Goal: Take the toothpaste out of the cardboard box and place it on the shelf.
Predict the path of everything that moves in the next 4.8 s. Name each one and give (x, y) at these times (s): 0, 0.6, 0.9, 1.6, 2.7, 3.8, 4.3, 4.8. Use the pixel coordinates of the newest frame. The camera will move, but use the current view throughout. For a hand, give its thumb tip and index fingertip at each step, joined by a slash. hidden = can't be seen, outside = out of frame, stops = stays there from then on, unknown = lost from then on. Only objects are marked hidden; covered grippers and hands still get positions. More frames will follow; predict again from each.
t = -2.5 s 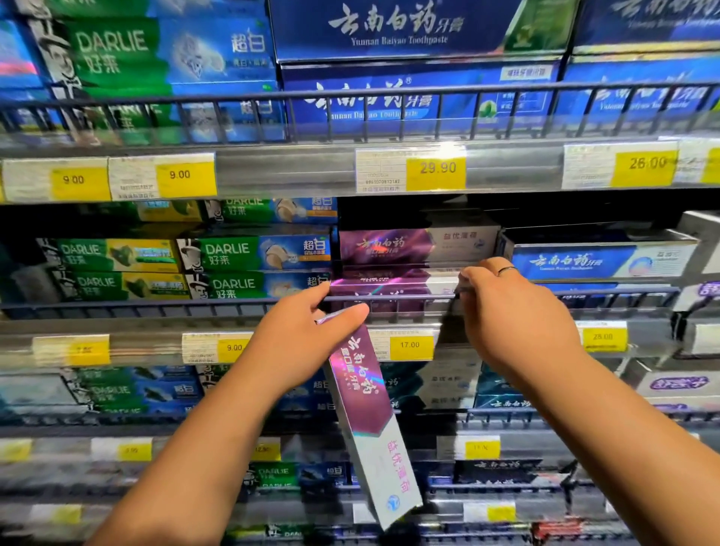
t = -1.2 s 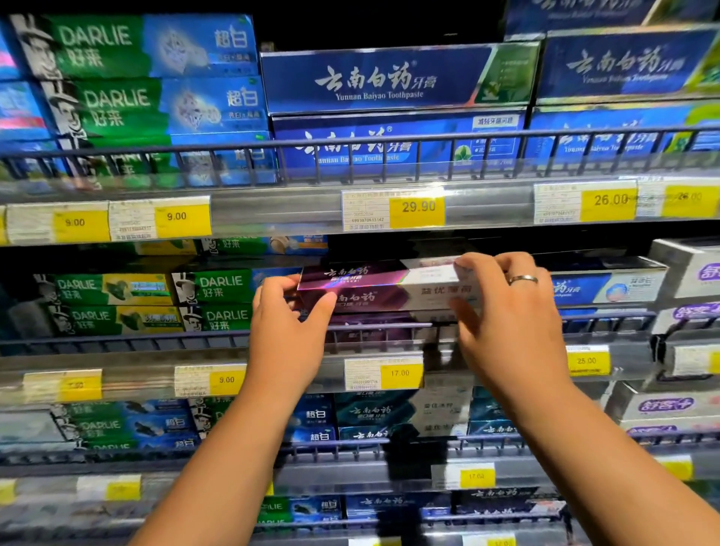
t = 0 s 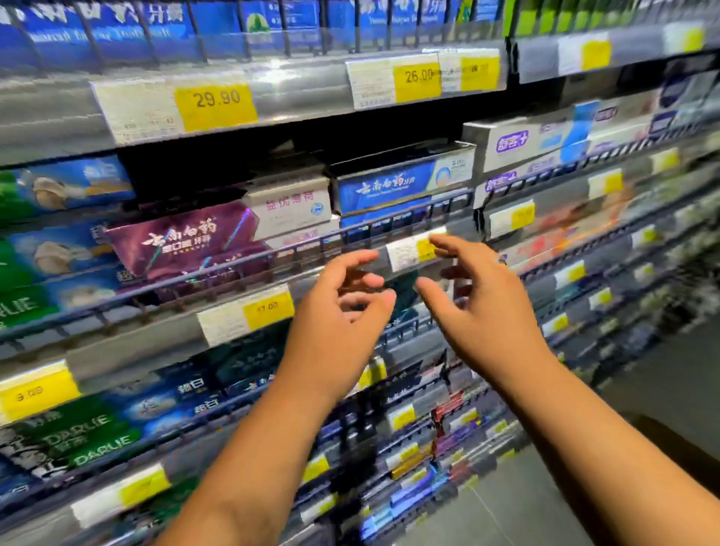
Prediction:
green and blue Darlie toothpaste box: hidden hidden hidden (638, 480) (638, 480) (636, 479) (656, 465) (691, 430)
green and blue Darlie toothpaste box: hidden hidden hidden (635, 490) (635, 490) (627, 502) (651, 488) (668, 451)
left hand: (401, 293)/(396, 257) outside/(717, 281) outside outside (640, 486)/(633, 475) (613, 490)/(613, 482) (646, 471)/(627, 442) (661, 433)/(644, 409)
right hand: (426, 280)/(435, 237) outside outside outside (656, 506)/(661, 506) (652, 499)/(656, 501) (678, 488)/(685, 491) outside

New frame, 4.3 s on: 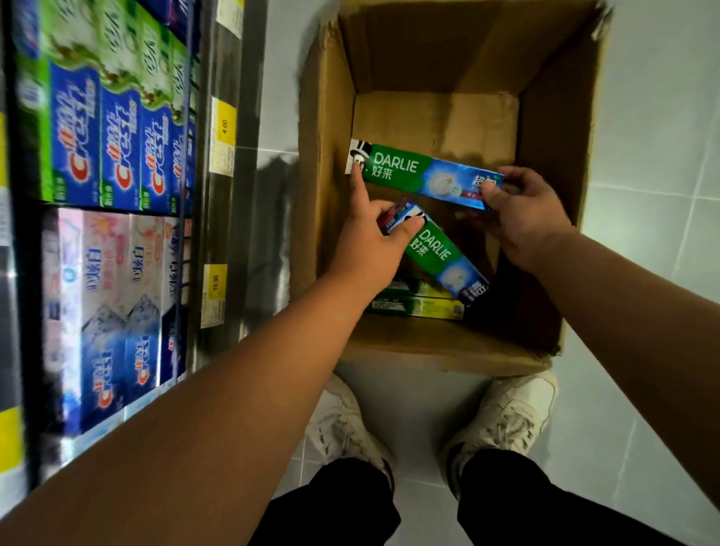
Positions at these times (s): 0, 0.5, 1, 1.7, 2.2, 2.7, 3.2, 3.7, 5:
green and blue Darlie toothpaste box: (425, 177) (480, 79) hidden hidden hidden hidden hidden hidden hidden
green and blue Darlie toothpaste box: (439, 254) (428, 283) hidden hidden hidden hidden hidden hidden hidden
left hand: (413, 221)/(350, 168) (363, 221)/(249, 96) unknown
right hand: (482, 183)/(496, 171) (664, 91)/(656, 74) unknown

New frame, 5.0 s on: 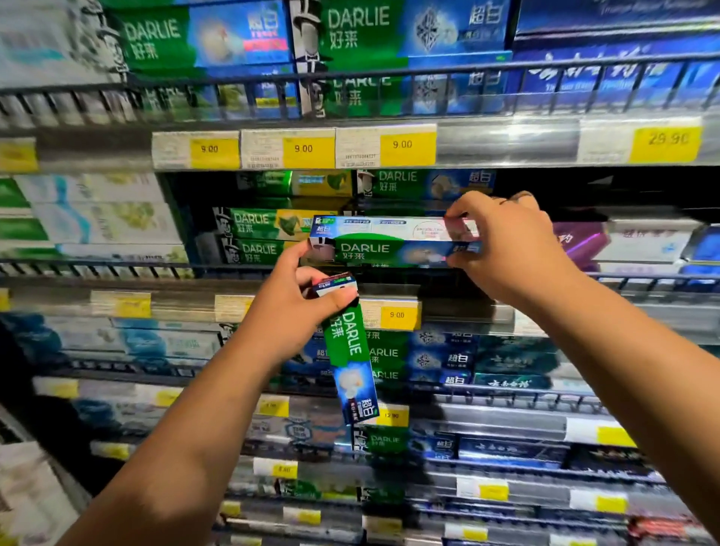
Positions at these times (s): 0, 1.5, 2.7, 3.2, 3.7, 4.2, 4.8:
green and blue Darlie toothpaste box: (396, 241) hidden (413, 270) (413, 270) (413, 270) hidden hidden
green and blue Darlie toothpaste box: (350, 349) (382, 265) (407, 239) (421, 238) (421, 238) hidden hidden
left hand: (351, 288)/(311, 238) (299, 244)/(310, 239) (351, 235)/(312, 217) (393, 238)/(385, 210) (700, 362)/(691, 314) outside outside
right hand: (446, 254)/(451, 220) (440, 292)/(457, 242) (466, 239)/(476, 214) (516, 265)/(528, 224) outside outside outside

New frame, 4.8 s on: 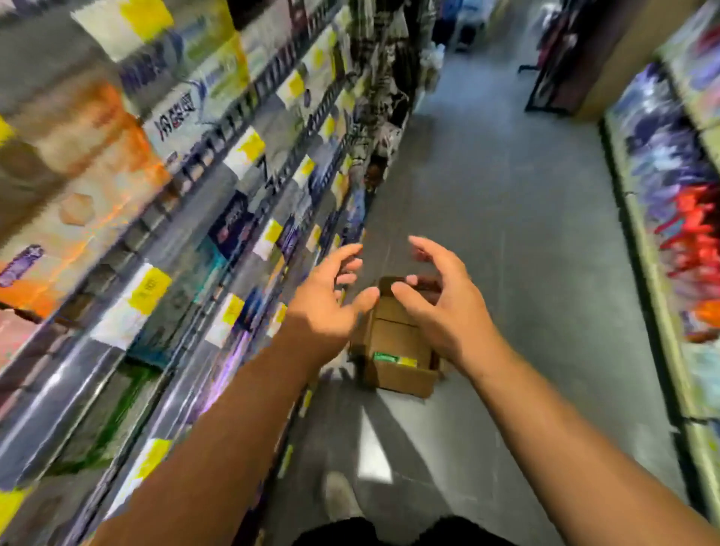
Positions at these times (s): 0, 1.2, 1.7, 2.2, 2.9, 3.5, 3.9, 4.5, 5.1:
green and yellow Darlie toothpaste box: hidden (396, 353) (396, 353) (398, 351) (397, 339) (400, 334) (400, 325) (407, 289) (397, 222)
green and yellow Darlie toothpaste box: hidden (394, 370) (394, 370) (394, 370) (395, 371) (398, 364) (399, 345) (400, 311) (385, 268)
left hand: (384, 292)/(363, 248) (390, 333)/(391, 328) (380, 359)/(382, 359) (379, 360)/(382, 353) (380, 362)/(383, 356) (386, 360)/(394, 358) (396, 339)/(390, 328) (394, 302)/(378, 288) (370, 262)/(355, 243)
right hand: (391, 283)/(406, 236) (413, 345)/(416, 339) (412, 366)/(409, 355) (414, 365)/(412, 364) (413, 344)/(415, 343) (415, 342)/(415, 341) (414, 335)/(416, 334) (431, 299)/(430, 297) (425, 227)/(435, 231)

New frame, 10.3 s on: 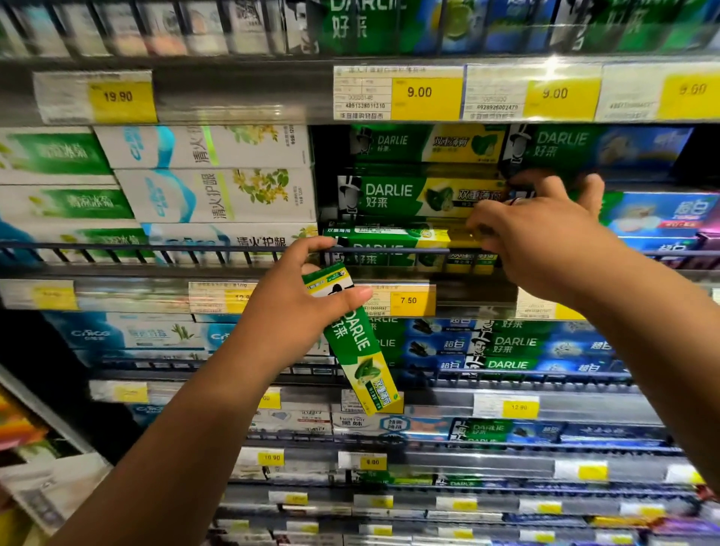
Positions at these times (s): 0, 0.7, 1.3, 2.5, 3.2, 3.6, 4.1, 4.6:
green and yellow Darlie toothpaste box: (356, 340) (407, 239) (414, 202) (421, 213) (416, 211) stops
left hand: (368, 284)/(340, 233) (306, 192)/(314, 193) (349, 215)/(315, 164) (365, 238)/(334, 184) (392, 223)/(398, 156) (380, 213)/(404, 159) (345, 262)/(324, 219) (357, 248)/(333, 211)
right hand: (494, 230)/(471, 212) (479, 252)/(486, 208) (481, 213)/(501, 177) (484, 223)/(494, 181) (475, 229)/(484, 171) (473, 213)/(466, 165) (480, 210)/(466, 166) (488, 268)/(488, 220)

